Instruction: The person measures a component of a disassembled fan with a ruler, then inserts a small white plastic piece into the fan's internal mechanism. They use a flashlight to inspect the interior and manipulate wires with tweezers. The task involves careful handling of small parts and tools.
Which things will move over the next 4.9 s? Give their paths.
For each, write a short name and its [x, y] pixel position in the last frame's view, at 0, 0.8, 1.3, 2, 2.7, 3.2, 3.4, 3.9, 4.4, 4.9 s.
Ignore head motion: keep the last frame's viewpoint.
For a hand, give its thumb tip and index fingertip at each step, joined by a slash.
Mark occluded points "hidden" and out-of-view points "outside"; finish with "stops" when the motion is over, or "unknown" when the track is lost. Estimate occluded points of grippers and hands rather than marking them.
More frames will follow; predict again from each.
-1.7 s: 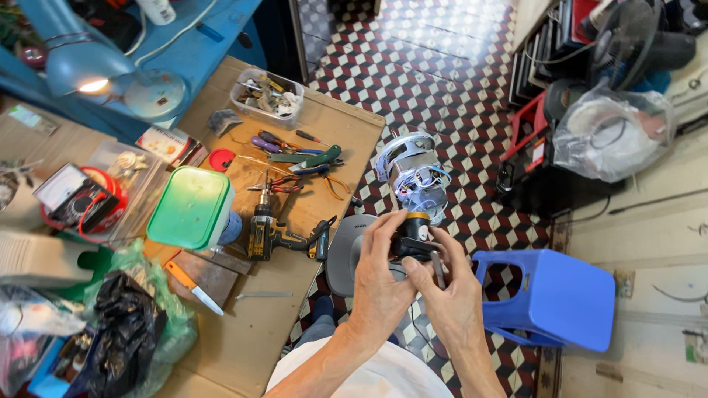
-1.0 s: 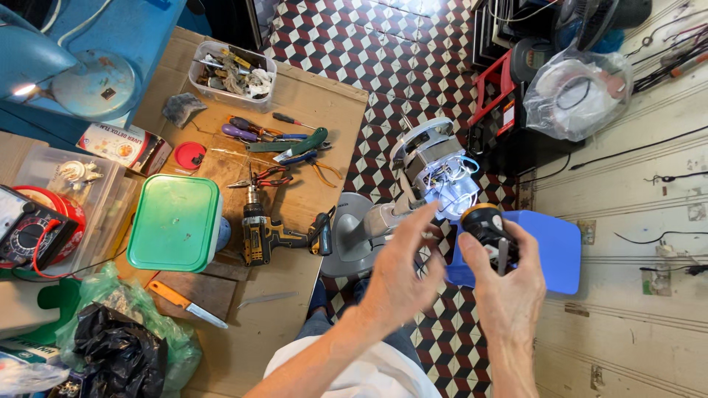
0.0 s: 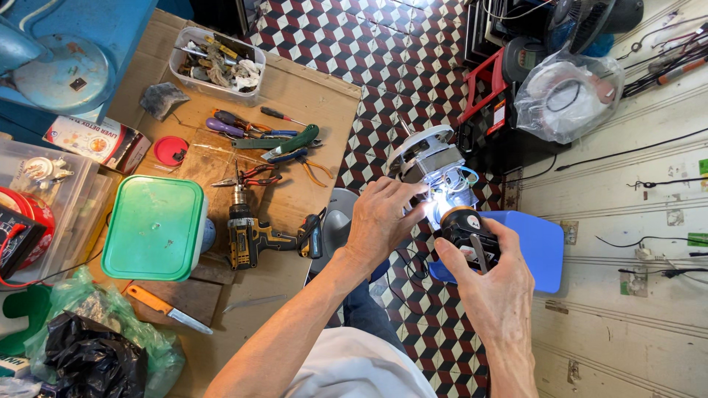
black flashlight with gold rim: [467, 233] [462, 245] [462, 237] [429, 240] [430, 245] [440, 238] [442, 238] [444, 240] [442, 239] [437, 238]
metal tweezers: [479, 254] [471, 266] [472, 258] [458, 267] [515, 228] [495, 203] [493, 204] [486, 211] [486, 197] [494, 193]
left hand: [424, 206]/[423, 189] [416, 195]/[418, 186] [415, 198]/[412, 175] [430, 224]/[437, 216] [434, 221]/[445, 234] [433, 221]/[449, 231] [436, 223]/[452, 232] [439, 225]/[452, 234] [437, 225]/[452, 234] [432, 223]/[447, 231]
right hand: [441, 243]/[484, 226] [436, 255]/[478, 233] [435, 249]/[476, 226] [436, 264]/[461, 227] [491, 215]/[504, 210] [477, 196]/[485, 190] [476, 197]/[483, 190] [470, 202]/[472, 193] [467, 191]/[474, 183] [475, 186]/[485, 185]

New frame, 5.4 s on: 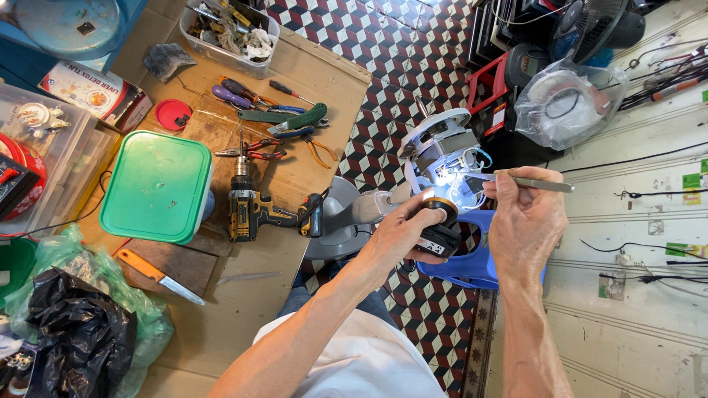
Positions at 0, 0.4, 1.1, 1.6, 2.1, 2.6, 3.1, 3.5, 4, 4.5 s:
black flashlight with gold rim: [438, 226] [437, 218] [434, 217] [432, 219] [399, 219] [405, 218] [424, 213] [424, 213] [425, 213] [287, 236]
metal tweezers: [518, 181] [527, 187] [523, 197] [517, 200] [518, 198] [521, 201] [522, 206] [524, 205] [532, 208] [369, 242]
left hand: [439, 212]/[443, 195] [440, 208]/[435, 176] [438, 210]/[433, 178] [436, 216]/[429, 180] [402, 213]/[403, 197] [410, 215]/[405, 180] [429, 215]/[424, 176] [428, 215]/[421, 175] [429, 213]/[422, 172] [298, 230]/[290, 217]
right hand: [501, 172]/[514, 173] [513, 177]/[524, 179] [509, 189]/[518, 188] [497, 192]/[504, 192] [502, 189]/[511, 188] [504, 192]/[513, 191] [505, 198]/[511, 196] [504, 198]/[511, 196] [522, 200]/[528, 199] [357, 244]/[353, 235]

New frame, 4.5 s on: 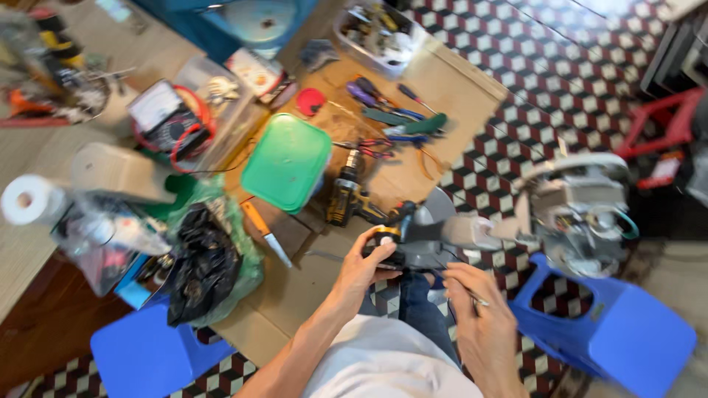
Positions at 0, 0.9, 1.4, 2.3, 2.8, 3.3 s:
black flashlight with gold rim: [383, 248] [284, 166] [265, 184] [266, 175] [260, 161] [272, 151]
metal tweezers: [469, 293] [291, 153] stops
left hand: [395, 246]/[391, 230] [294, 183]/[275, 147] [281, 191]/[251, 167] [278, 184]/[251, 161] [269, 171]/[247, 144] [284, 162]/[264, 133]
right hand: [453, 286]/[452, 275] [377, 244]/[370, 212] [435, 318]/[433, 293] [430, 308]/[431, 284] [435, 308]/[437, 284] [441, 323]/[444, 301]

